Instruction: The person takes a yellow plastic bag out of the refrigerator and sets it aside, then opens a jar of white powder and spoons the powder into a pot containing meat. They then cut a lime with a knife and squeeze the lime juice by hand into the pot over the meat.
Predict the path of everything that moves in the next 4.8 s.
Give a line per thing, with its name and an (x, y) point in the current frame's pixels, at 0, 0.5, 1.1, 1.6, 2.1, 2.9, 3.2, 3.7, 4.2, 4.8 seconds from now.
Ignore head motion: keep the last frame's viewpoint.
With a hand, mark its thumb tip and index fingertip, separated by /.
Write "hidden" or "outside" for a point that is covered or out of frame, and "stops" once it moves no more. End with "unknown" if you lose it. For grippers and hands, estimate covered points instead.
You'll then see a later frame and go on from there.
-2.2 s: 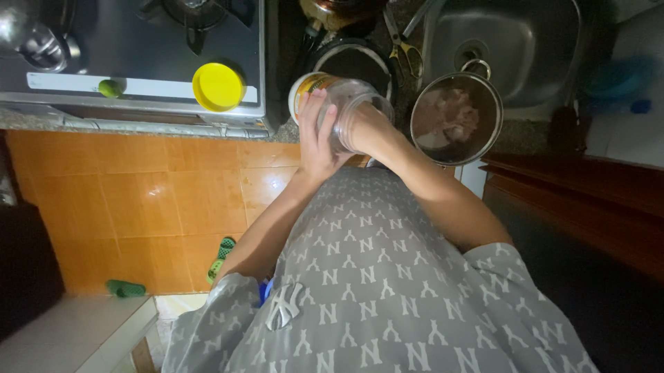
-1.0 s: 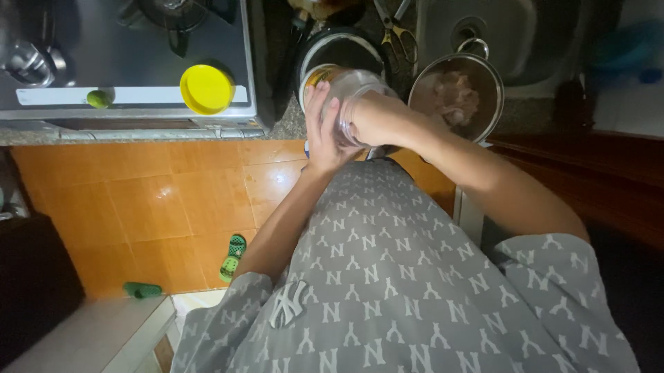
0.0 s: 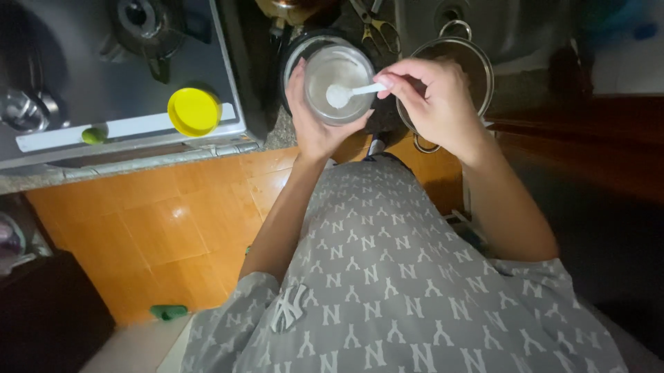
clear plastic jar of white powder: (338, 83) (335, 83) (335, 83) (335, 83) (335, 83) (335, 83) (332, 81) (345, 102) (362, 120) (349, 94)
white plastic spoon: (356, 91) (400, 82) (490, 90) (473, 92) (448, 97) (442, 98) (359, 85) (364, 116) (368, 138) (376, 109)
left hand: (366, 113)/(299, 71) (386, 161)/(354, 151) (438, 148)/(424, 153) (426, 152)/(412, 157) (418, 151)/(405, 156) (381, 143)/(319, 153) (371, 107)/(290, 79) (376, 134)/(329, 108) (393, 147)/(347, 117) (376, 124)/(308, 86)
right hand: (383, 78)/(378, 77) (457, 76)/(444, 74) (496, 110)/(499, 101) (482, 118)/(478, 109) (459, 129)/(451, 120) (480, 117)/(489, 105) (376, 110)/(368, 104) (366, 126)/(368, 125) (380, 137)/(374, 146) (411, 98)/(406, 103)

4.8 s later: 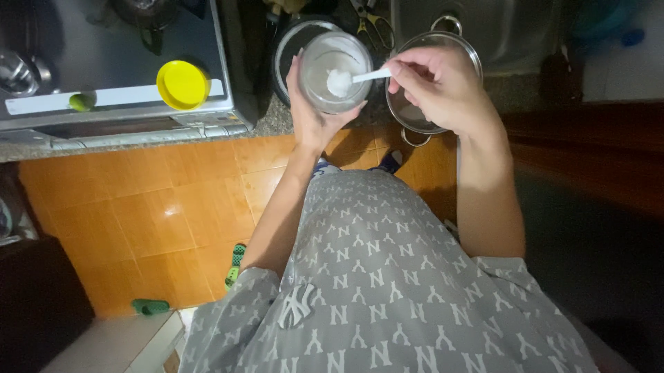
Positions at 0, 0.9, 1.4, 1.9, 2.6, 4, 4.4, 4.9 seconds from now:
clear plastic jar of white powder: (335, 73) (340, 74) (338, 71) (332, 60) stops
white plastic spoon: (356, 79) (346, 86) (339, 83) (347, 64) (467, 76) (354, 49) (330, 56) (330, 56)
left hand: (361, 104)/(293, 58) (365, 107)/(302, 54) (366, 107)/(298, 58) (368, 100)/(287, 54) (404, 146)/(394, 144) (332, 120)/(316, 107) (338, 123)/(325, 111) (357, 139)/(349, 129)
right hand: (391, 69)/(386, 75) (375, 68)/(370, 73) (365, 64)/(361, 70) (378, 50)/(371, 53) (498, 100)/(491, 93) (386, 69)/(384, 61) (377, 65)/(387, 38) (389, 132)/(391, 122)

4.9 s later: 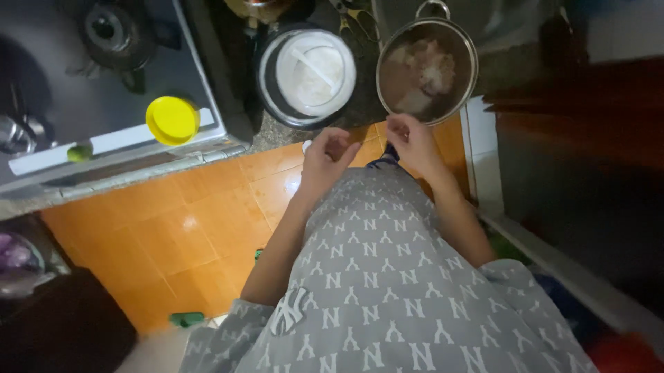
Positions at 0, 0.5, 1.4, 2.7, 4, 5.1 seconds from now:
clear plastic jar of white powder: (315, 74) (315, 74) (315, 74) (315, 74) (306, 101) (302, 110)
white plastic spoon: (314, 68) (314, 68) hidden hidden hidden (310, 111)
steel pot with meat: (426, 72) (426, 72) (441, 67) (418, 71) (421, 79) (421, 79)
left hand: (356, 147)/(347, 138) (413, 145)/(403, 152) (393, 129)/(411, 136) (382, 120)/(394, 124) (337, 125)/(270, 93) (329, 127)/(260, 114)
right hand: (389, 132)/(389, 121) (449, 136)/(450, 139) (477, 82)/(476, 75) (458, 75)/(458, 62) (297, 96)/(310, 81) (326, 120)/(329, 116)

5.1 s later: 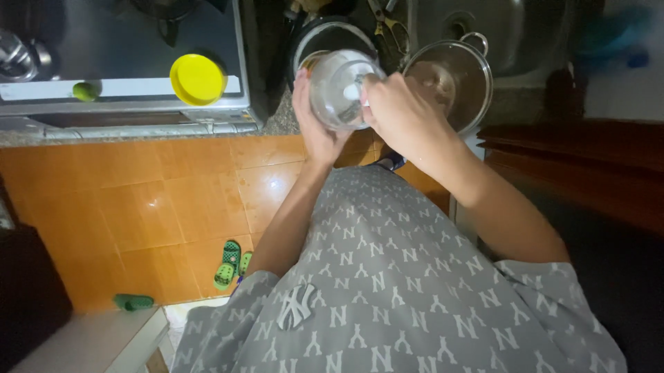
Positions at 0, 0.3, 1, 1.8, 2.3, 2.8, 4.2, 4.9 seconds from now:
clear plastic jar of white powder: (342, 89) (344, 84) (340, 80) (354, 71) stops
white plastic spoon: (356, 89) (355, 73) (362, 68) (372, 60) (465, 51) (461, 92) (468, 118) (455, 72)
left hand: (360, 113)/(303, 83) (363, 109)/(307, 75) (364, 109)/(300, 73) (385, 102)/(314, 62) (389, 131)/(350, 125) (407, 146)/(402, 145) (419, 151)/(408, 151) (412, 137)/(406, 135)
right hand: (368, 102)/(371, 99) (363, 92)/(364, 95) (349, 98)/(342, 101) (405, 46)/(398, 54) (516, 53)/(498, 71) (475, 109)/(467, 110) (478, 135)/(473, 131) (456, 105)/(452, 97)

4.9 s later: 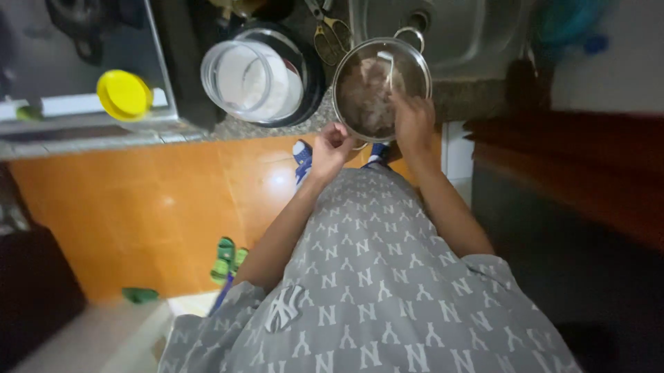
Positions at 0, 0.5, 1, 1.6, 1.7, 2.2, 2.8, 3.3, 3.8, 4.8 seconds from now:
clear plastic jar of white powder: (252, 81) (252, 81) (252, 81) (248, 107) (237, 120) (233, 120) (241, 117) (240, 123) (246, 126) (290, 102)
white plastic spoon: (389, 67) (384, 61) (254, 88) (244, 99) hidden hidden hidden hidden hidden (391, 79)
left hand: (353, 136)/(346, 135) (349, 142)/(341, 145) (283, 118)/(199, 104) (282, 142)/(210, 88) (274, 146)/(185, 107) (278, 144)/(189, 120) (286, 146)/(218, 117) (282, 152)/(224, 121) (289, 151)/(225, 122) (318, 139)/(249, 87)
right hand: (395, 101)/(390, 94) (409, 92)/(407, 90) (278, 98)/(267, 72) (258, 154)/(251, 84) (252, 177)/(241, 104) (247, 144)/(238, 133) (271, 137)/(269, 121) (273, 123)/(275, 120) (286, 137)/(285, 140) (407, 91)/(406, 87)

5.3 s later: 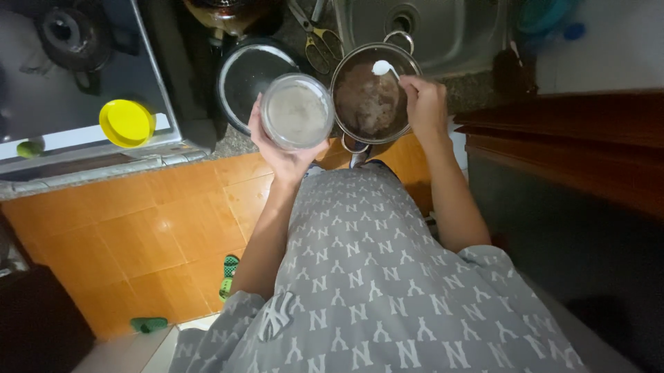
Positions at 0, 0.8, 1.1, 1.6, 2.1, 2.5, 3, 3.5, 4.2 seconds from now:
clear plastic jar of white powder: (297, 112) (291, 109) (281, 110) (244, 133) (189, 245) (116, 270) (44, 330) outside outside
white plastic spoon: (389, 69) (394, 52) (309, 93) (240, 128) (182, 248) (114, 271) (33, 358) outside hidden
yellow jar lid: (127, 123) (127, 123) (127, 123) (127, 123) (127, 123) (129, 137) outside outside outside
left hand: (328, 141)/(257, 104) (325, 135)/(251, 105) (315, 130)/(237, 106) (285, 148)/(204, 145) (232, 242)/(163, 266) (152, 274)/(96, 281) (90, 305)/(12, 349) outside outside
right hand: (405, 83)/(403, 76) (417, 68)/(413, 64) (352, 80)/(344, 75) (280, 112)/(264, 85) (194, 173)/(180, 152) (146, 160)/(114, 105) (29, 365)/outside outside outside

